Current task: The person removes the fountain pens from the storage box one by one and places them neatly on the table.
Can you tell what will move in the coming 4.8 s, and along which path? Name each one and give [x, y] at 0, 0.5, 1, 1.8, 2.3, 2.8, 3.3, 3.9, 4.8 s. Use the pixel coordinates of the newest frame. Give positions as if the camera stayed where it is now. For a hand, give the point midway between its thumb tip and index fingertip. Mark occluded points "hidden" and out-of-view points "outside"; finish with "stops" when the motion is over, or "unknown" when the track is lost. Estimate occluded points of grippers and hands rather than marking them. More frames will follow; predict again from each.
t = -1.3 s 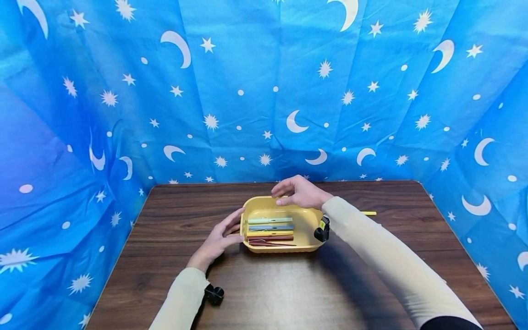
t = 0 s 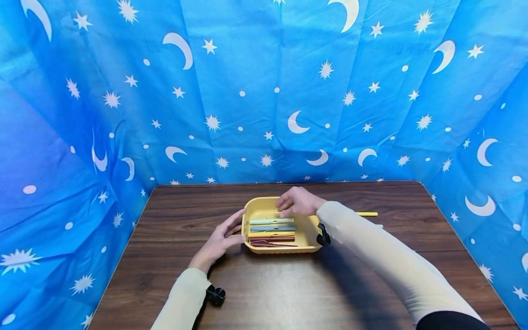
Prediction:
mint green fountain pen: [272, 222] [272, 222] [272, 222] [272, 221] [272, 222] [273, 223] [275, 219] [274, 216] [286, 210]
right hand: [267, 210] [267, 215] [268, 216] [268, 218] [269, 220] [270, 220] [268, 220] [268, 215] [281, 209]

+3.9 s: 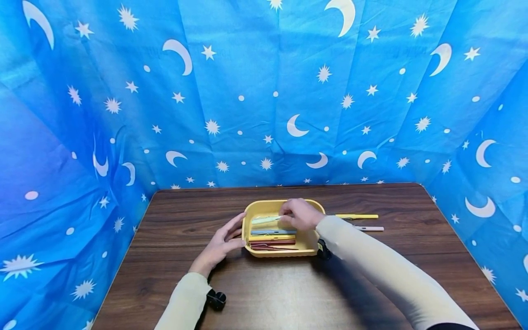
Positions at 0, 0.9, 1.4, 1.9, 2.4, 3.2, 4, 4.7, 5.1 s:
mint green fountain pen: [274, 219] [286, 213] [294, 212] [311, 209] [334, 206] [357, 225] [363, 238] [365, 242] [365, 242]
right hand: [268, 218] [281, 212] [290, 211] [307, 208] [330, 208] [352, 225] [357, 236] stops

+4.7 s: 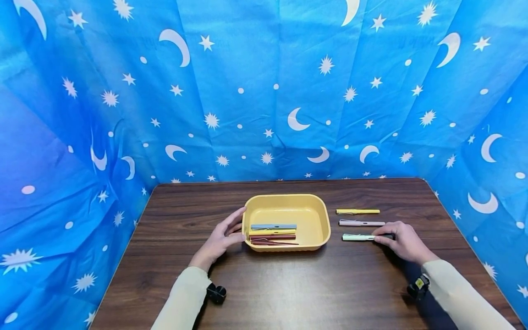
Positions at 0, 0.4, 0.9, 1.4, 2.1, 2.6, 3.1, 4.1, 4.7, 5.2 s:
mint green fountain pen: [365, 237] [365, 238] [365, 236] [365, 236] [365, 235] [365, 235] [380, 235] stops
right hand: [359, 235] [358, 235] [358, 235] [358, 234] [358, 233] [358, 232] [359, 224] [320, 194] [295, 187] [276, 189]

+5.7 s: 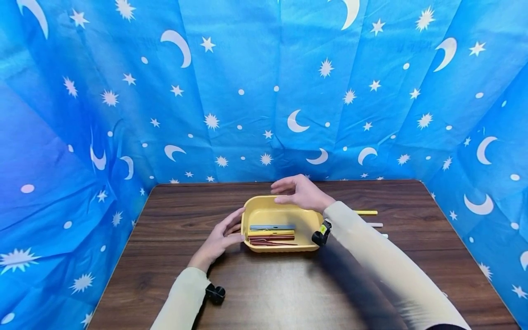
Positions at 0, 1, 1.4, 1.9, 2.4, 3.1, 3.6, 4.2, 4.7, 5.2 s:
light blue fountain pen: [272, 227] [272, 227] [272, 227] [272, 227] [273, 228] [273, 228] [275, 225] [276, 223] [276, 220] [280, 219]
right hand: [261, 194] [261, 209] [263, 215] [266, 221] [267, 225] [268, 224] [269, 224] [271, 221] [269, 219] [274, 218]

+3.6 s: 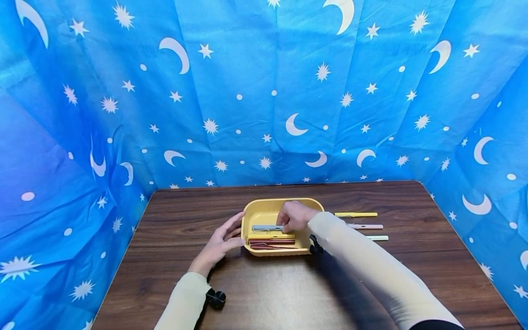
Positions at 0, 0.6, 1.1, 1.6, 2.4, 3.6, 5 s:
light blue fountain pen: [275, 228] [276, 226] [276, 223] [280, 222] [300, 214] [349, 221] [364, 243]
right hand: [269, 227] [271, 224] [269, 222] [274, 221] [295, 214] [343, 221] [357, 242]

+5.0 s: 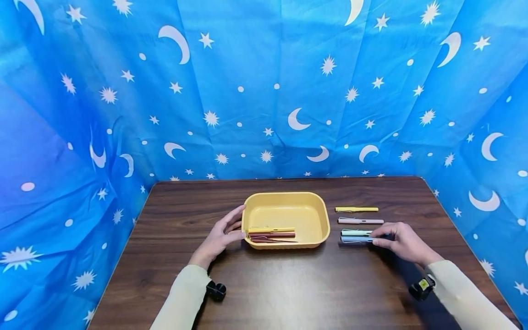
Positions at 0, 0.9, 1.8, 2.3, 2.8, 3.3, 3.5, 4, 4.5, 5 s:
right hand: [357, 238] [358, 240] [359, 241] [359, 242] [360, 242] [359, 238] [358, 231] [348, 212] [327, 204] [306, 195]

